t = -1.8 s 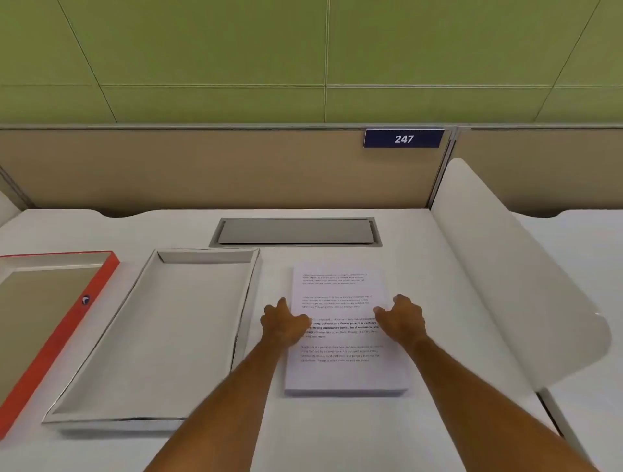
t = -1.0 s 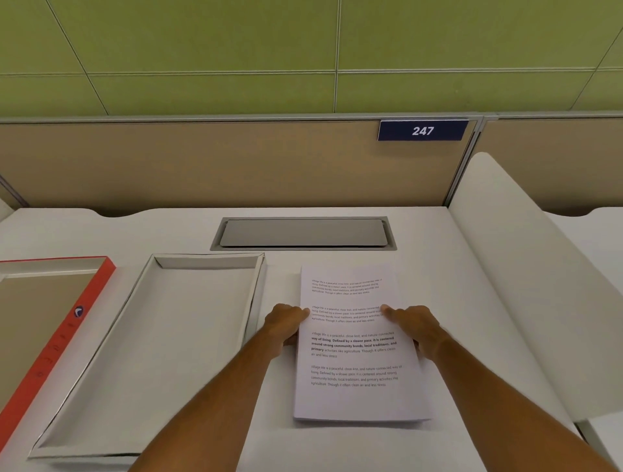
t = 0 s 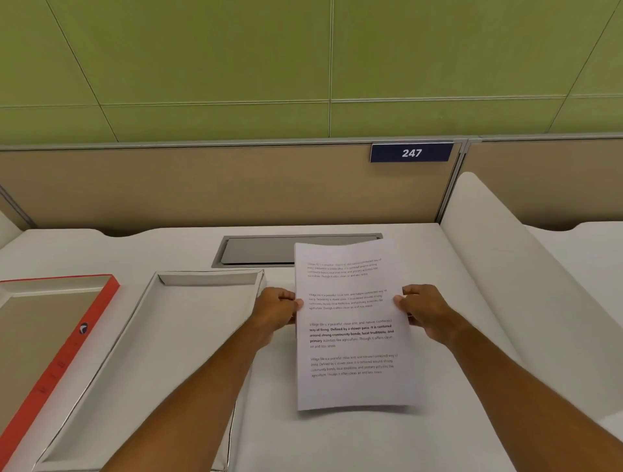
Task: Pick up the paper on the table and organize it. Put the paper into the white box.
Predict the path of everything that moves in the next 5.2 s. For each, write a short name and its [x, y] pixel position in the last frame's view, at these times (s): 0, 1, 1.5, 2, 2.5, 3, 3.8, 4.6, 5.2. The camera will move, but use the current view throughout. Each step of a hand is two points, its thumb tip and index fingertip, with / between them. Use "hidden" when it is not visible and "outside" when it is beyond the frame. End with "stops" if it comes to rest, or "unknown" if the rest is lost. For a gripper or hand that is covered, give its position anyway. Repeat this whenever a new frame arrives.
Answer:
stack of printed paper: [352, 322] [349, 290] [353, 292] [349, 293] [350, 294] [307, 287] [186, 339] [186, 357] [181, 358]
left hand: [299, 303]/[300, 304] [293, 279]/[290, 271] [297, 283]/[290, 272] [293, 286]/[289, 277] [292, 288]/[287, 280] [239, 270]/[237, 264] [139, 310]/[134, 311] [148, 324]/[134, 323] [136, 292]/[155, 314]
right hand: [396, 300]/[393, 303] [402, 278]/[403, 268] [404, 290]/[401, 274] [404, 296]/[401, 279] [401, 289]/[402, 280] [364, 257]/[362, 253] [231, 307]/[234, 310] [227, 320]/[228, 319] [215, 308]/[233, 322]

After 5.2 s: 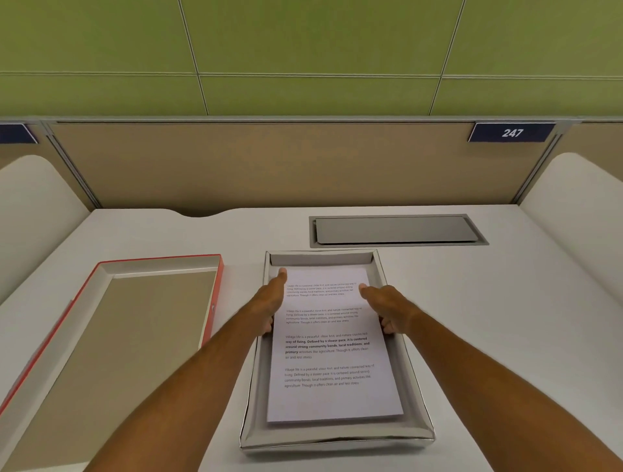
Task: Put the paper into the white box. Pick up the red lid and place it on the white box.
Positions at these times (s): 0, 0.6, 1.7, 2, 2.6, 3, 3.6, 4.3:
stack of printed paper: [329, 335] [328, 336] [327, 335] [328, 337] [327, 348] stops
red box lid: [125, 350] [125, 350] [125, 350] [125, 350] [125, 350] [125, 350] [125, 350] [141, 344]
left hand: [283, 270]/[292, 293] [315, 358]/[286, 316] [317, 408]/[289, 339] [277, 296]/[292, 322] [268, 299]/[278, 319] [311, 339]/[269, 291] [256, 361]/[210, 305] [190, 354]/[191, 348]
right hand: [360, 285]/[368, 300] [351, 362]/[364, 324] [367, 416]/[366, 335] [356, 313]/[353, 328] [381, 294]/[370, 310] [330, 337]/[352, 282] [275, 356]/[308, 286] [250, 341]/[289, 289]

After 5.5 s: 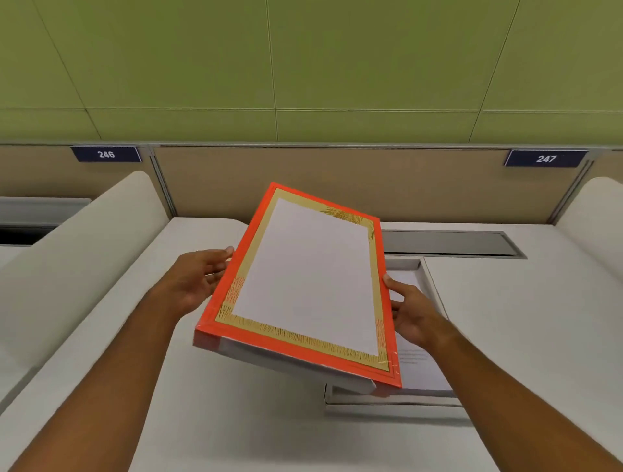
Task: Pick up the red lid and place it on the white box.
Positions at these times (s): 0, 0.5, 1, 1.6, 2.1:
red box lid: [310, 277] [389, 312] [392, 318] [389, 323] [389, 325]
left hand: [239, 251]/[244, 260] [326, 312]/[320, 320] [335, 316]/[329, 325] [334, 311]/[325, 314] [333, 311]/[325, 313]
right hand: [385, 280]/[374, 287] [456, 302]/[450, 309] [453, 305]/[446, 312] [444, 307]/[447, 311] [444, 308]/[447, 312]

